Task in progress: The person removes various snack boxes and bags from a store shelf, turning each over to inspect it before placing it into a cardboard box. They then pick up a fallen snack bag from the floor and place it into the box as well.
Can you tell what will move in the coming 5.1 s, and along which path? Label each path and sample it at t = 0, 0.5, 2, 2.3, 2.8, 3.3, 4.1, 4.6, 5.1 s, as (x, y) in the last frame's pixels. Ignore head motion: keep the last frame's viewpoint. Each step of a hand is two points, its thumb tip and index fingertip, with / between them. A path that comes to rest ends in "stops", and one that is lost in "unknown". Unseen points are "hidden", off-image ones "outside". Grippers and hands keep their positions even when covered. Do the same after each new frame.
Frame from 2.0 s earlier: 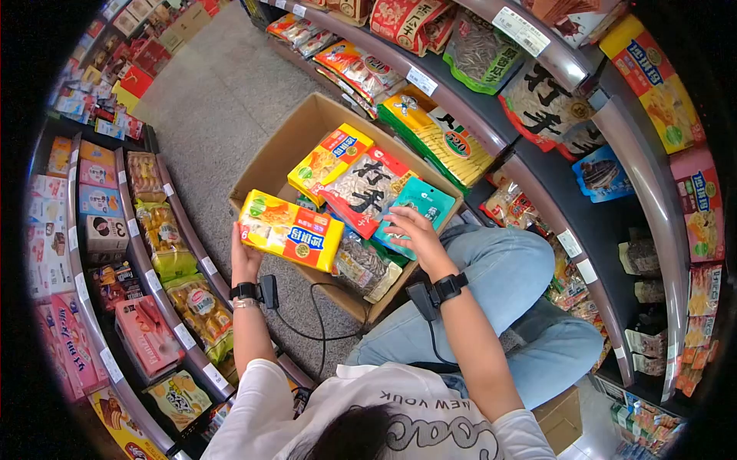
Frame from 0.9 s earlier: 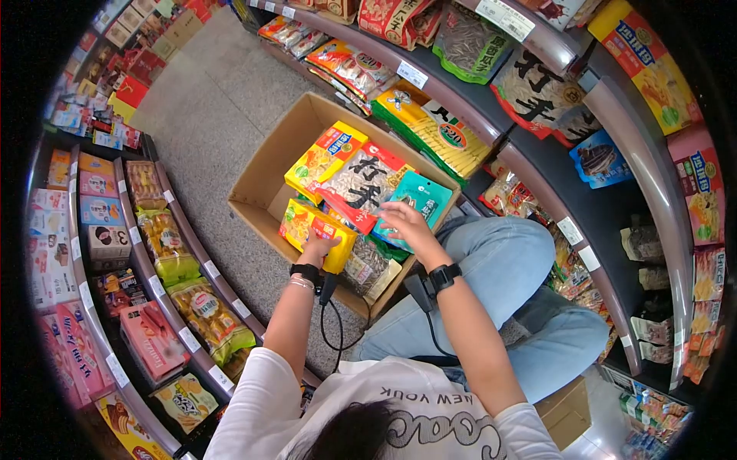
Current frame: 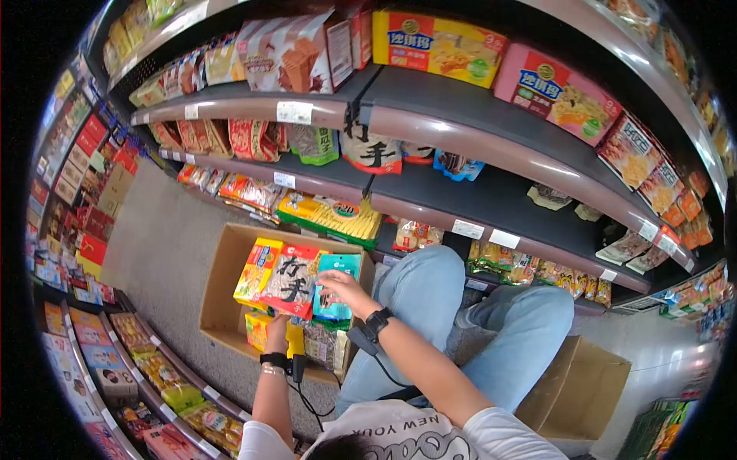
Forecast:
red and white sunflower seed bag: (371, 149) (371, 149) (379, 171) (365, 186) (347, 247) (409, 263) (332, 257) (310, 271) (342, 273)
left hand: (288, 314)/(287, 312) (348, 214)/(347, 202) (354, 153)/(346, 146) (339, 204)/(327, 190) (331, 286)/(302, 257) (379, 300)/(356, 271) (329, 286)/(326, 274) (316, 303)/(309, 287) (335, 318)/(329, 291)
right hand: (321, 279)/(318, 276) (403, 230)/(389, 219) (405, 163)/(403, 164) (404, 194)/(401, 197) (374, 269)/(375, 252) (430, 299)/(431, 270) (375, 324)/(368, 294) (355, 324)/(361, 279) (351, 310)/(348, 287)

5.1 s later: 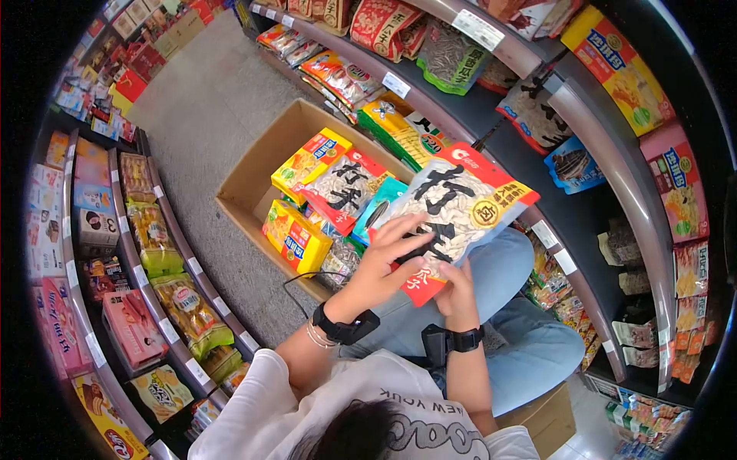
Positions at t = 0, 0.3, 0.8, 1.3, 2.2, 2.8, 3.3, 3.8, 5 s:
red and white sunflower seed bag: (451, 219) (389, 201) (330, 211) (344, 229) (379, 206) (366, 197) (344, 179) (297, 148) (290, 116)
left hand: (421, 263)/(432, 233) (341, 229)/(330, 214) (325, 241)/(320, 229) (344, 256)/(344, 256) (349, 219)/(345, 204) (327, 216)/(331, 207) (325, 211)/(323, 199) (265, 158)/(267, 151) (271, 123)/(270, 118)
right hand: (440, 263)/(439, 234) (417, 226)/(398, 217) (355, 226)/(362, 196) (370, 231)/(370, 207) (382, 227)/(403, 225) (376, 218)/(393, 209) (368, 218)/(381, 189) (364, 213)/(377, 181) (324, 218)/(326, 198)

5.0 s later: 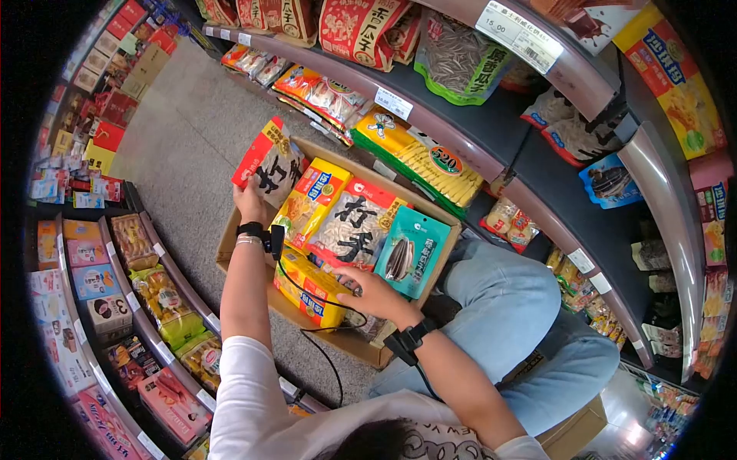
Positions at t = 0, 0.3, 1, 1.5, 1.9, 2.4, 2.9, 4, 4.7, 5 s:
red and white sunflower seed bag: (271, 164) (268, 168) (281, 175) (287, 174) (282, 176) stops
left hand: (251, 174)/(249, 169) (251, 181)/(247, 175) (266, 191)/(265, 192) (270, 191)/(271, 190) (261, 196)/(256, 193) (166, 275)/(161, 254) (241, 315)/(236, 306) (312, 312)/(312, 306) (551, 333)/(551, 298) (619, 381)/(625, 368)
right hand: (339, 297)/(335, 270) (334, 304)/(330, 280) (334, 304)/(330, 282) (333, 307)/(330, 284) (334, 300)/(332, 278) (352, 292)/(351, 273) (407, 265)/(410, 249) (431, 251)/(441, 241) (626, 355)/(627, 327) (636, 445)/(645, 429)

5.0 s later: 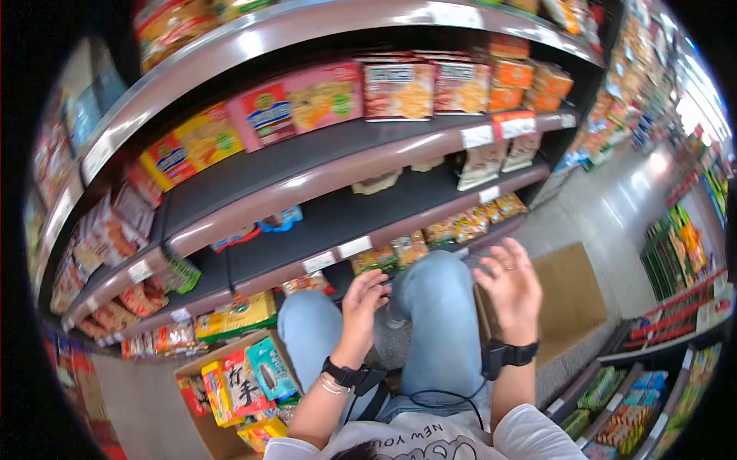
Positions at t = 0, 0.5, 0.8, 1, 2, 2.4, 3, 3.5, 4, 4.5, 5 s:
empty cardboard box: (549, 304) (549, 304) (549, 304) (544, 303) (533, 305) stops
white and maroon biscuit packet: (397, 91) (397, 91) (397, 91) (397, 91) (397, 91) (397, 91) (397, 91) (398, 90) (402, 93) (400, 171) (372, 273)
left hand: (379, 287)/(379, 271) (510, 286)/(504, 275) (500, 284)/(477, 265) (503, 276)/(481, 259) (488, 286)/(478, 288) (468, 256)/(467, 255) (393, 183)/(395, 177) (391, 104)/(379, 92) (393, 107)/(384, 97) (381, 199)/(358, 170) (345, 295)/(330, 272)
right hand: (522, 260)/(507, 240) (605, 316)/(607, 308) (563, 333)/(586, 322) (571, 337)/(597, 324) (562, 347)/(574, 333) (559, 301)/(575, 287) (468, 191)/(474, 164) (430, 98)/(445, 83) (426, 103)/(435, 89) (441, 186)/(444, 162) (392, 286)/(398, 254)

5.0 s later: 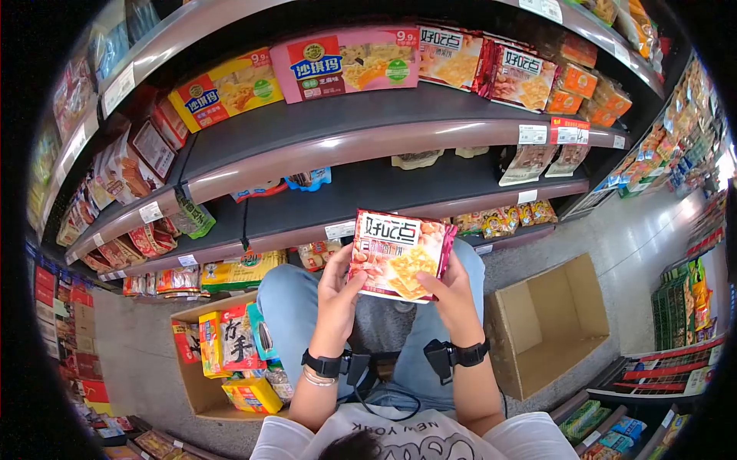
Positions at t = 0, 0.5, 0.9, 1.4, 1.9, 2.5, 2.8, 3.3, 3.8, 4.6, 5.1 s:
white and maroon biscuit packet: (400, 255) (352, 250) (351, 275) (306, 269) (226, 345) (278, 375) (283, 378) (284, 375) (290, 379) stops
left hand: (366, 274)/(355, 246) (363, 273)/(351, 259) (327, 279)/(329, 265) (261, 316)/(275, 274) (201, 364)/(188, 349) (255, 372)/(251, 372) (257, 371)/(254, 370) (258, 367)/(254, 368) (225, 314)/(225, 308) (322, 99)/(318, 84) (293, 74)/(279, 62)
right hand: (419, 275)/(431, 241) (365, 303)/(363, 271) (386, 278)/(389, 256) (300, 322)/(299, 253) (216, 351)/(211, 328) (267, 370)/(271, 368) (278, 369)/(284, 367) (269, 358)/(277, 358) (238, 300)/(231, 301) (438, 89)/(431, 76) (406, 48)/(420, 40)

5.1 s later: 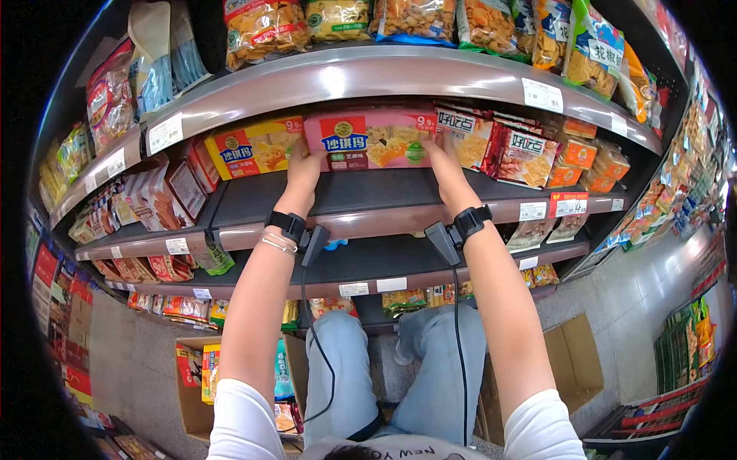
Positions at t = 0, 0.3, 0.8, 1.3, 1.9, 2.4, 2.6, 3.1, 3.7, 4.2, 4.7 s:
pink sachima snack box: (371, 140) (368, 146) (342, 185) (316, 332) (318, 342) (273, 371) (244, 379) (197, 401) (181, 409) (180, 408) (187, 407)
left hand: (325, 150)/(312, 134) (325, 158)/(318, 145) (273, 225)/(260, 204) (263, 355)/(243, 337) (247, 356)/(259, 347) (238, 390)/(219, 368) (220, 399)/(197, 380) (205, 412)/(183, 399) (187, 412)/(167, 402) (186, 408)/(166, 404) (193, 409)/(176, 402)
right hand: (425, 136)/(437, 124) (418, 140)/(421, 136) (411, 214)/(431, 180) (370, 351)/(386, 319) (372, 331)/(372, 316) (288, 381)/(285, 342) (252, 386)/(244, 352) (200, 400)/(184, 375) (181, 395)/(172, 377) (167, 390)/(166, 376) (171, 383)/(175, 377)

